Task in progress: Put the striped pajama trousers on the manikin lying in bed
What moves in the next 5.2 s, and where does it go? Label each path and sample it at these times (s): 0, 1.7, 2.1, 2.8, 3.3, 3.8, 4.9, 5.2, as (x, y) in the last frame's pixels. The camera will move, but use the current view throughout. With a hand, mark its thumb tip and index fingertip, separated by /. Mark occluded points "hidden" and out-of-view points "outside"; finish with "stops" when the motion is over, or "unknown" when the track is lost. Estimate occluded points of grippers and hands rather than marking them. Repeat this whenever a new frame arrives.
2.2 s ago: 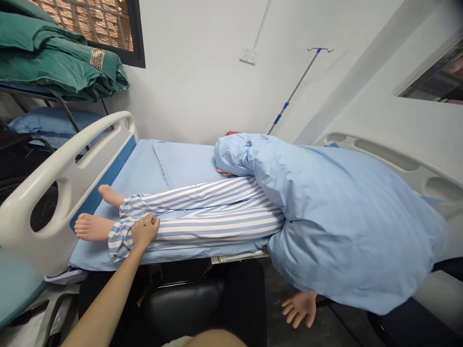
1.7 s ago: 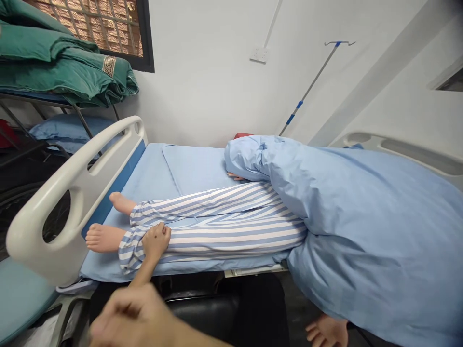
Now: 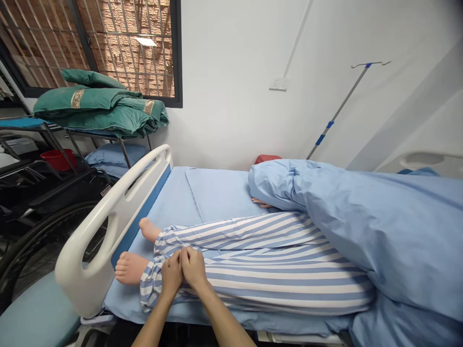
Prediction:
blue and white striped pajama trousers: (259, 265) (269, 265) (273, 266) (261, 265) (257, 267) (258, 266) (255, 265) (254, 264)
left hand: (180, 257)/(183, 255) (190, 253)/(191, 257) (201, 247)/(199, 256) (198, 253)/(200, 253) (199, 253)/(202, 257) (203, 252)/(204, 257) (210, 252)/(211, 260) (210, 252)/(212, 259)
right hand: (184, 246)/(181, 260) (198, 248)/(194, 257) (204, 247)/(196, 258) (202, 247)/(198, 259) (205, 243)/(203, 258) (208, 250)/(203, 261) (218, 246)/(215, 259) (218, 250)/(213, 260)

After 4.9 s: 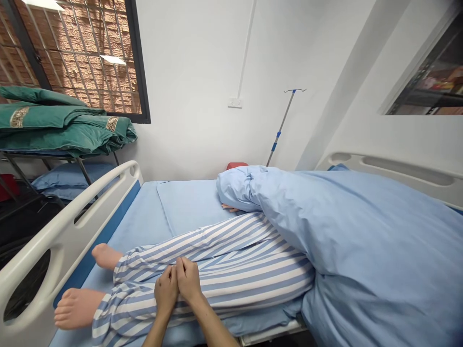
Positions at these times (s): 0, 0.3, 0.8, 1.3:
left hand: (175, 268)/(177, 277) (176, 269)/(178, 276) (185, 255)/(183, 268) (185, 266)/(188, 272)
right hand: (180, 260)/(178, 274) (182, 265)/(178, 276) (188, 258)/(183, 271) (189, 258)/(187, 272)

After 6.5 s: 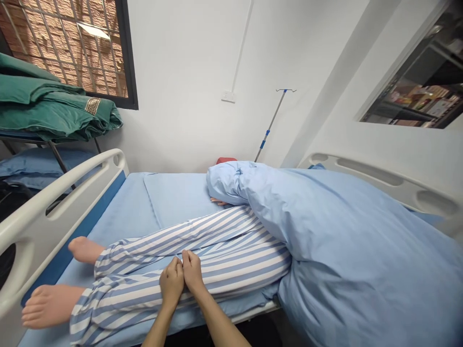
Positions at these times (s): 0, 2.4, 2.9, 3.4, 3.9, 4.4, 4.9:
blue and white striped pajama trousers: (197, 264) (205, 260) (204, 260) (202, 262) (207, 258) (203, 261) (200, 263)
left hand: (178, 263)/(181, 269) (181, 266)/(184, 270) (180, 266)/(185, 270) (181, 266)/(184, 270) (180, 265)/(183, 271) (193, 249)/(194, 260) (194, 254)/(196, 263)

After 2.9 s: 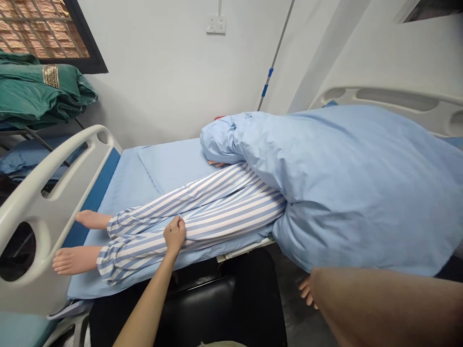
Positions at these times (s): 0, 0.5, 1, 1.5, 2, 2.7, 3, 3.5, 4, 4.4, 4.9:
left hand: (180, 222)/(185, 224) (180, 222)/(184, 225) (180, 222)/(183, 226) (187, 207)/(189, 216) (190, 211)/(194, 218) (197, 211)/(197, 219) (207, 199)/(206, 210) (204, 209)/(207, 214) (208, 210)/(209, 217) (214, 204)/(214, 213) (219, 204)/(223, 209)

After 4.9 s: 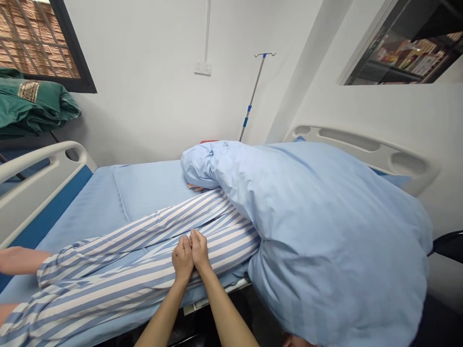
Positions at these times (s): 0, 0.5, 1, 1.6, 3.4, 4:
left hand: (186, 239)/(190, 245) (186, 239)/(192, 247) (191, 238)/(195, 245) (202, 232)/(203, 241) (213, 231)/(215, 235) (214, 229)/(216, 230)
right hand: (193, 231)/(192, 242) (191, 228)/(192, 240) (197, 233)/(196, 244) (205, 228)/(205, 238) (218, 222)/(218, 233) (218, 222)/(219, 233)

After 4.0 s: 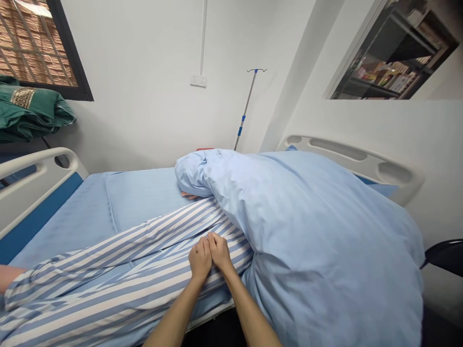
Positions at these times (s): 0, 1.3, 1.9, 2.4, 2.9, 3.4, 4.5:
blue and white striped pajama trousers: (149, 271) (150, 274) (144, 272) (142, 277) (130, 280) (132, 278) (135, 275)
left hand: (206, 240)/(208, 242) (214, 238)/(218, 243) (196, 247)/(197, 255) (53, 294)/(45, 311) (56, 295)/(62, 301) (45, 299)/(59, 297) (50, 291)/(58, 299)
right hand: (210, 233)/(211, 245) (220, 225)/(223, 236) (225, 230)/(227, 240) (223, 231)/(226, 239) (91, 269)/(105, 280) (37, 299)/(38, 314) (52, 283)/(48, 301)

